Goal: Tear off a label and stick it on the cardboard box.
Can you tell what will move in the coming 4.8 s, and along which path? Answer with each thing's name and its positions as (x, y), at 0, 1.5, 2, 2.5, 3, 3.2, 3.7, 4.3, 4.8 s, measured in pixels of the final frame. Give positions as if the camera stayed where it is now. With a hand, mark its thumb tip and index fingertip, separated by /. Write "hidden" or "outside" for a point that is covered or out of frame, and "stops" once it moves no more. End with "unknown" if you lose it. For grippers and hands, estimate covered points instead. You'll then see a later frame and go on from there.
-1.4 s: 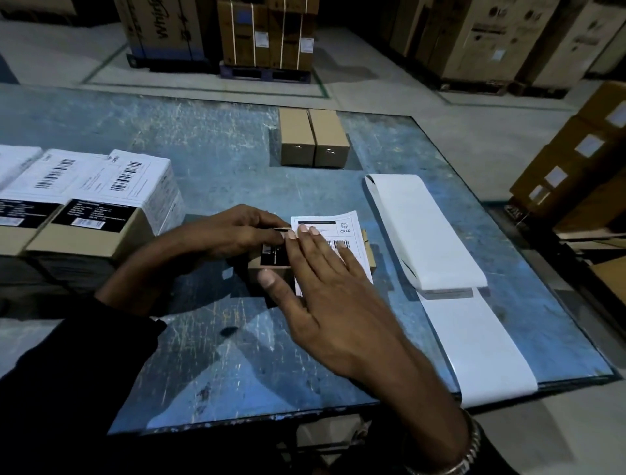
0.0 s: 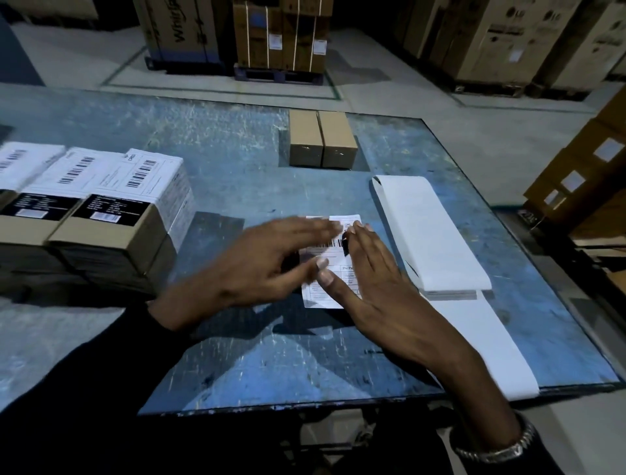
small cardboard box with white shipping label: (315, 258) (313, 255) (313, 255) (314, 254) (314, 254) (312, 255) (319, 246) (317, 189) (311, 158)
left hand: (320, 258)/(337, 229) (293, 245)/(304, 245) (280, 254)/(297, 245) (275, 264)/(291, 245) (276, 268)/(293, 247) (278, 271)/(291, 252) (292, 279)/(288, 219) (287, 221)/(262, 149) (311, 140)/(274, 132)
right hand: (324, 274)/(348, 224) (325, 282)/(348, 223) (319, 292)/(336, 228) (278, 301)/(312, 228) (279, 285)/(313, 218) (298, 299)/(323, 228) (365, 238)/(369, 224) (351, 160)/(342, 164) (341, 143)/(341, 138)

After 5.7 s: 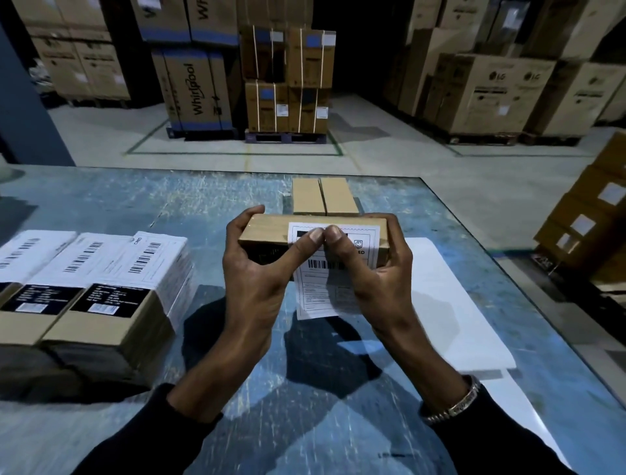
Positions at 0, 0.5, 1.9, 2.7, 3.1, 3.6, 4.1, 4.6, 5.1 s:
small cardboard box with white shipping label: (314, 245) (309, 247) (308, 246) (301, 251) (297, 249) (306, 246) (321, 243) (333, 254) (329, 251)
left hand: (321, 235)/(267, 206) (310, 238)/(261, 214) (294, 229)/(251, 222) (332, 247)/(245, 211) (245, 214)/(244, 219) (285, 235)/(252, 227) (297, 231)/(266, 225) (329, 276)/(302, 209) (318, 281)/(300, 240)
right hand: (332, 230)/(351, 226) (334, 235)/(345, 236) (350, 237)/(348, 230) (378, 229)/(339, 225) (316, 251)/(341, 223) (338, 228)/(346, 216) (400, 198)/(371, 193) (371, 231)/(363, 239) (390, 211)/(363, 249)

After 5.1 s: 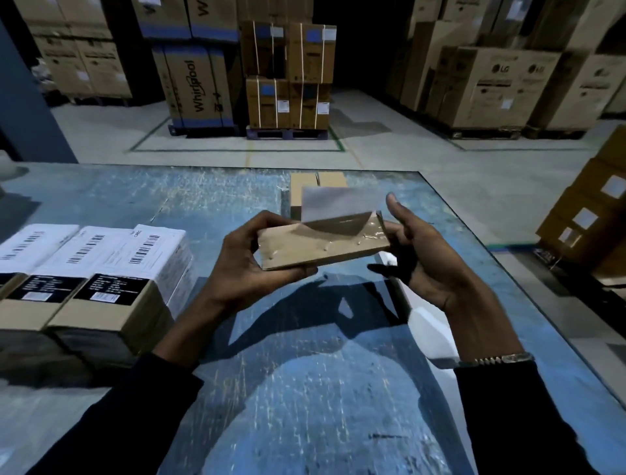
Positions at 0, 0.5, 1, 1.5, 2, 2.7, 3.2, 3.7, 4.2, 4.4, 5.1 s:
small cardboard box with white shipping label: (323, 242) (324, 268) (320, 284) (318, 285) (322, 288) stops
left hand: (312, 271)/(294, 231) (303, 288)/(301, 249) (302, 297)/(307, 259) (303, 297)/(311, 255) (311, 304)/(320, 259) (316, 300)/(316, 271) (323, 268)/(320, 260) (335, 273)/(326, 258) (329, 285)/(328, 259) (324, 283)/(329, 257) (315, 284)/(325, 258)
right hand: (382, 203)/(356, 240) (362, 286)/(351, 244) (353, 302)/(342, 260) (355, 297)/(343, 257) (359, 300)/(344, 263) (350, 304)/(338, 276) (347, 240)/(340, 246) (335, 268)/(333, 264) (335, 272)/(332, 263) (337, 282)/(333, 262) (357, 293)/(337, 257)

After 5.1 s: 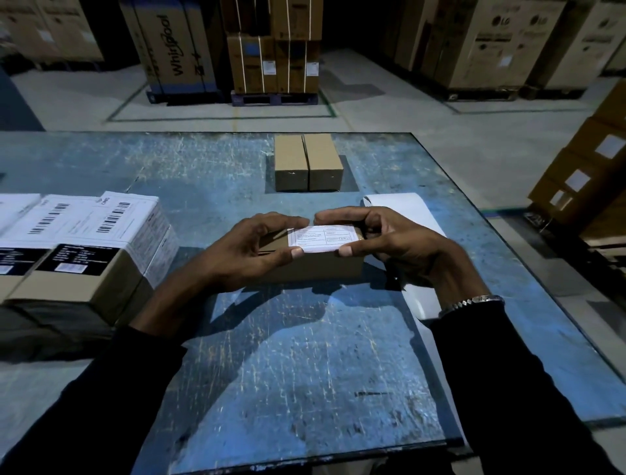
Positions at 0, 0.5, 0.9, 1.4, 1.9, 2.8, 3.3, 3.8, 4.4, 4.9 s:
small cardboard box with white shipping label: (309, 253) (309, 253) (309, 253) (309, 253) (310, 252) (310, 253) (312, 252) (310, 252) (312, 253) (313, 238)
left hand: (299, 249)/(310, 222) (302, 248)/(311, 223) (296, 249)/(308, 222) (296, 251)/(309, 222) (296, 250)/(307, 221) (298, 249)/(307, 221) (316, 250)/(308, 222) (300, 254)/(308, 221) (301, 252)/(307, 221) (304, 257)/(302, 216)
right hand: (343, 257)/(323, 221) (330, 251)/(320, 224) (360, 252)/(338, 221) (352, 234)/(337, 218) (349, 210)/(338, 204) (347, 245)/(333, 224) (335, 259)/(328, 230) (330, 261)/(326, 229) (352, 260)/(333, 229) (345, 261)/(334, 219)

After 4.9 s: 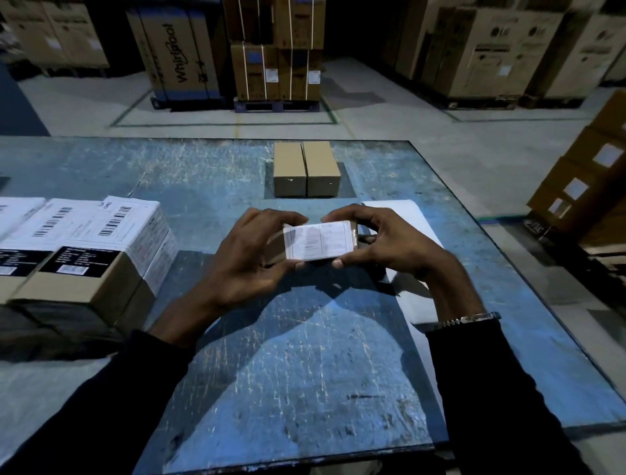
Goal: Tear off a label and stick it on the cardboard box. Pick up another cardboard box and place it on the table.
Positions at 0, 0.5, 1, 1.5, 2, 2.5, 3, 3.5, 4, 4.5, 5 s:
small cardboard box with white shipping label: (308, 243) (304, 256) (243, 222) outside outside outside outside outside stops
small cardboard box with black sticker: (290, 168) (290, 168) (290, 168) (290, 168) (290, 168) (290, 168) (290, 168) (290, 168) (290, 166) (282, 175) (276, 239)
left hand: (300, 262)/(298, 222) (307, 274)/(295, 231) (259, 247)/(213, 186) outside outside outside outside (255, 224)/(238, 206) (313, 193)/(290, 156) (298, 195)/(287, 189) (220, 223)/(237, 228)
right hand: (339, 266)/(329, 225) (338, 266)/(328, 221) (315, 195)/(297, 198) (268, 267)/(260, 264) (270, 269)/(262, 269) (272, 269)/(264, 268) (272, 269)/(264, 268) (290, 247)/(285, 247) (337, 218)/(335, 208) (334, 215)/(335, 208) (321, 200)/(328, 196)

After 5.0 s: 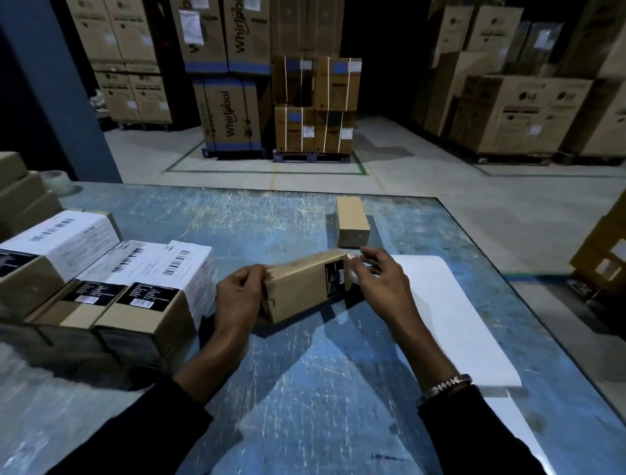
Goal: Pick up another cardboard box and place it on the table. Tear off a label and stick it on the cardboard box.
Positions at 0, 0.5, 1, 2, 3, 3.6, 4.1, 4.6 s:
small cardboard box with black sticker: (307, 285) (318, 284) (331, 324) (317, 302) (331, 337) stops
folded strip of white labels: (458, 323) (458, 323) (458, 323) (458, 323) (458, 323) (458, 323) (456, 334) (456, 304)
left hand: (260, 269)/(274, 273) (278, 260)/(287, 272) (323, 308)/(302, 337) (300, 284)/(292, 274) (320, 339)/(314, 309) (321, 338)/(317, 312) (321, 334)/(322, 308) (467, 400)/(464, 381)
right hand: (352, 253)/(358, 249) (356, 249)/(349, 260) (333, 260)/(342, 269) (347, 312)/(342, 271) (368, 358)/(350, 313) (471, 404)/(443, 326) (479, 356)/(470, 332) (471, 301)/(476, 270)

